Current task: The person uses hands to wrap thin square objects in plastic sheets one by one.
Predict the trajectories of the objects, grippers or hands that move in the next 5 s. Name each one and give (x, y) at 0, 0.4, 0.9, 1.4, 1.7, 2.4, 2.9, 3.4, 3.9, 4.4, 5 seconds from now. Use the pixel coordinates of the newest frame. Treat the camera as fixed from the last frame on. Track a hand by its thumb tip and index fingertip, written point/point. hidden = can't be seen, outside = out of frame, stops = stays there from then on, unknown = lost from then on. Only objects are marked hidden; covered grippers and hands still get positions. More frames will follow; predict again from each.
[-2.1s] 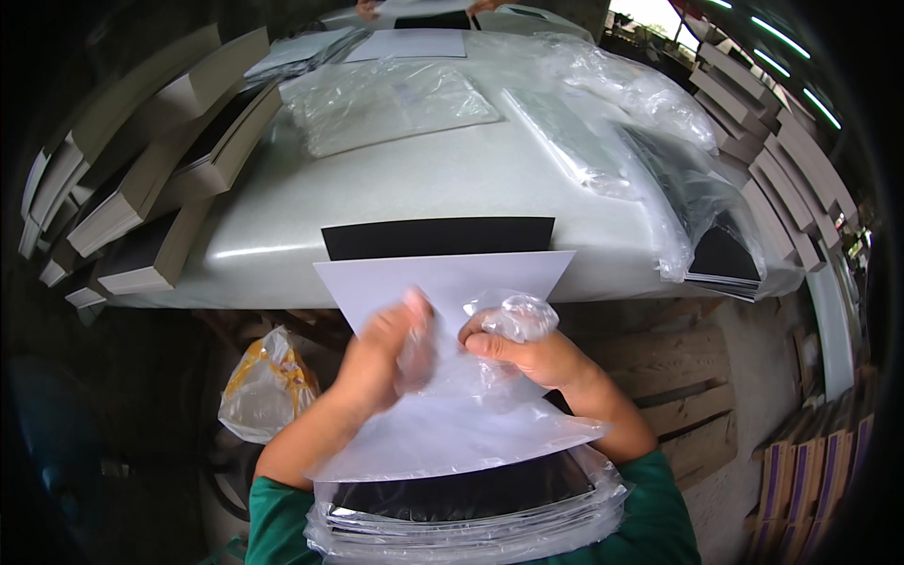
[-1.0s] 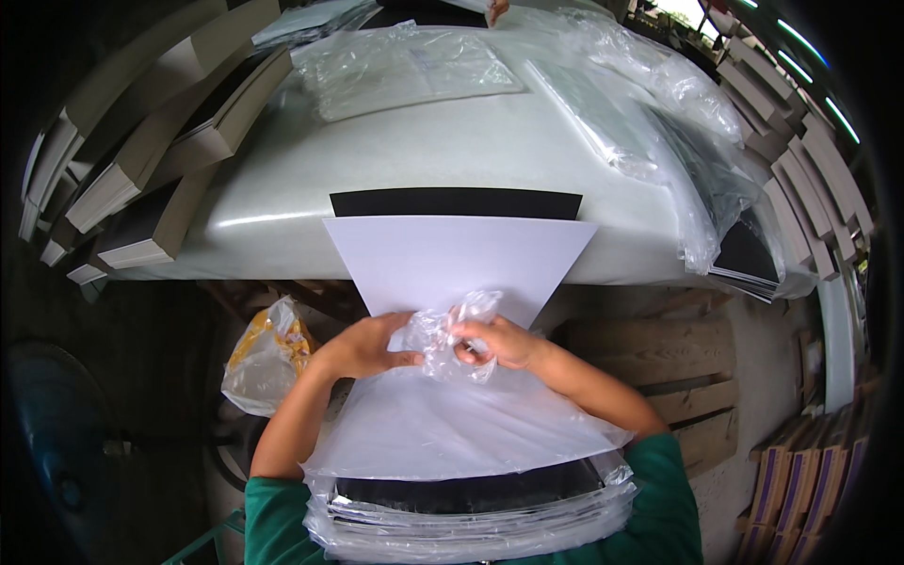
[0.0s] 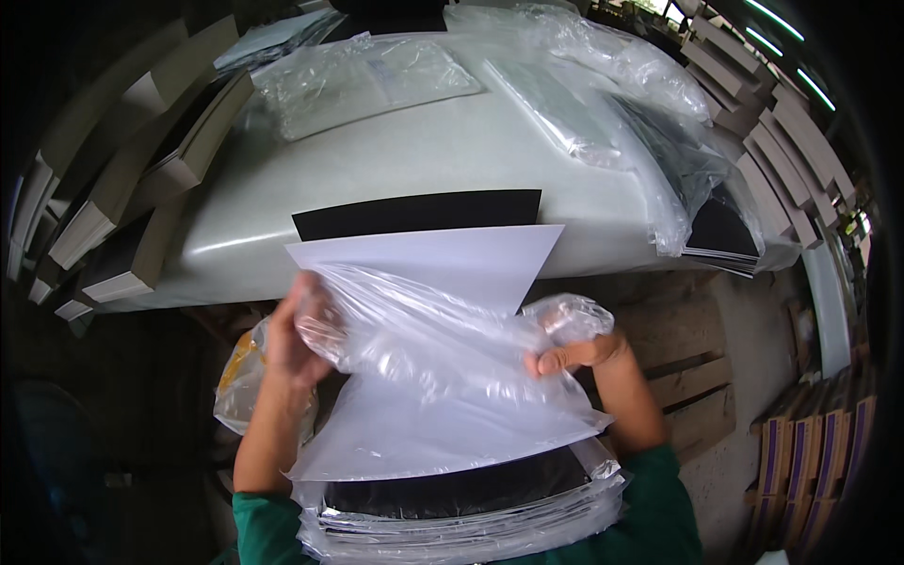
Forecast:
album of stiff black and white pages: (445, 381) (431, 388) (442, 383) (460, 396) (442, 391) (440, 367) stops
clear plastic sleeve: (424, 336) (417, 345) (451, 343) (471, 431) (438, 438) (446, 426) stops
clear plastic sleeve: (572, 319) (600, 293) (637, 300) (591, 353) (570, 335) (568, 296) (467, 274) (466, 279) (458, 314) (462, 299) (446, 330)
left hand: (303, 283)/(316, 292) (279, 392)/(289, 360) (316, 329)/(336, 308) (332, 477)/(339, 455) (348, 379)/(347, 371) (363, 357)/(372, 328) (436, 260)/(437, 261) (401, 299)/(396, 256) (433, 298)/(414, 292) (432, 286)/(433, 285) (392, 274)/(395, 291)
right hand: (555, 367)/(529, 346) (551, 295)/(573, 263) (603, 329)/(595, 282) (585, 398)/(567, 363) (529, 365)/(522, 360) (597, 255)/(525, 234) (480, 260)/(472, 230) (534, 250)/(559, 220) (492, 305)/(463, 235) (466, 273)/(476, 284) (472, 361)/(493, 367)

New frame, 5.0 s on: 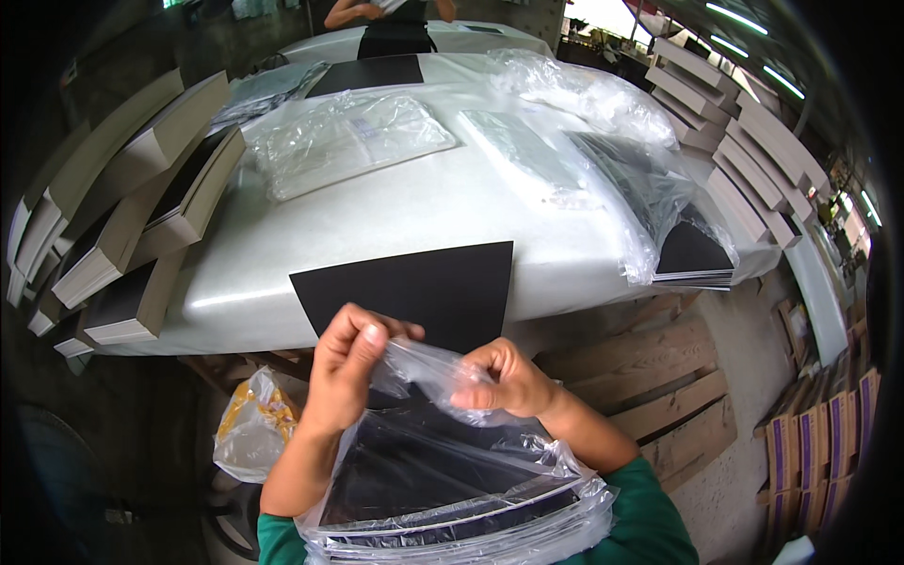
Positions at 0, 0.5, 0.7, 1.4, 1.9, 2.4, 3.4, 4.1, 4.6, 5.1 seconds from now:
album of stiff black and white pages: (431, 410) (431, 410) (431, 410) (420, 412) (428, 425) (428, 405) (425, 399) (430, 431) stops
clear plastic sleeve: (431, 374) (453, 379) (398, 372) (380, 338) (418, 384) (430, 439) (437, 464) stops
clear plastic sleeve: hidden hidden hidden hidden hidden hidden (500, 160) (559, 173) (431, 157) (408, 369)
pile of clear plastic sleeves: (525, 158) (525, 158) (525, 158) (525, 158) (525, 158) (525, 158) (487, 183) (500, 190) stops
left hand: (380, 327)/(384, 342) (382, 456)/(389, 428) (273, 328)/(309, 322) (305, 344)/(304, 284) (324, 384)/(336, 375) (359, 403)/(362, 409) (410, 463)/(418, 443) (423, 461)/(427, 443) (315, 376)/(390, 333) (352, 316)/(368, 312)
right hand: (456, 400)/(477, 405) (551, 298)/(539, 306) (500, 392)/(482, 389) (521, 283)/(514, 258) (555, 345)/(533, 316) (484, 379)/(483, 377) (527, 115)/(526, 119) (551, 160)/(564, 142) (559, 235)/(497, 220) (449, 310)/(471, 245)

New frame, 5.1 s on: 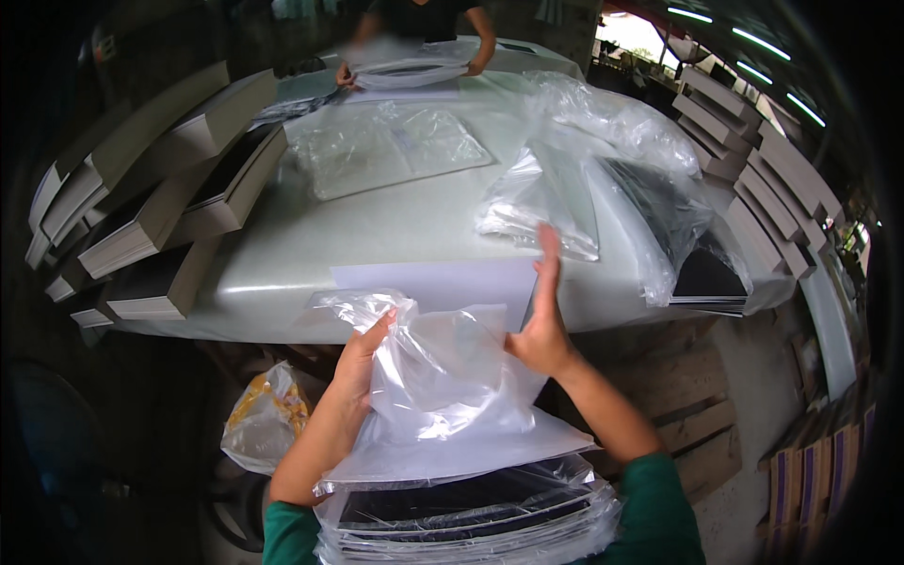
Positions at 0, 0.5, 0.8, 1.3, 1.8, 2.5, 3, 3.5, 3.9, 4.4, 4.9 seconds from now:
clear plastic sleeve: (441, 367) (464, 373) (455, 368) (452, 370) (452, 368) (449, 370) (442, 363) (442, 363) (463, 387) (442, 404) (462, 354)
left hand: (390, 313)/(404, 311) (436, 342)/(420, 311) (443, 318)/(444, 320) (440, 334)/(443, 332) (440, 339)/(440, 341) (449, 350)/(441, 357) (438, 346)/(442, 347) (419, 340)/(430, 346) (395, 404)/(397, 415) (358, 374)/(373, 385) (337, 329)/(342, 331)
right hand: (486, 314)/(512, 255) (483, 322)/(473, 314) (476, 326)/(472, 315) (476, 326)/(472, 314) (478, 316)/(476, 323) (478, 329)/(473, 331) (473, 329)/(473, 338) (472, 358)/(484, 372) (510, 389)/(513, 387) (535, 375)/(521, 378) (569, 303)/(571, 286)

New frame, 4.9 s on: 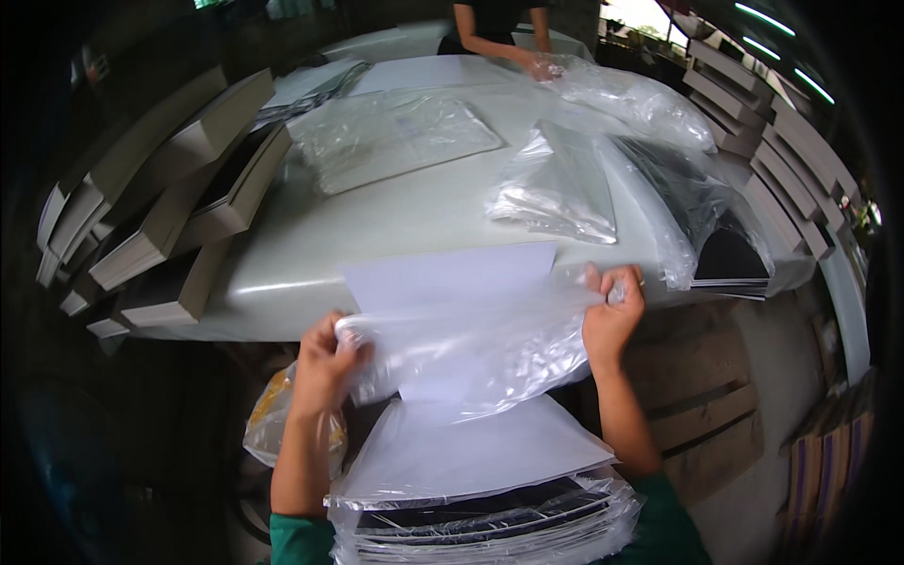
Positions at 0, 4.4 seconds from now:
clear plastic sleeve: (473, 346) (438, 313)
right hand: (584, 288)/(585, 270) (620, 330)/(622, 298)

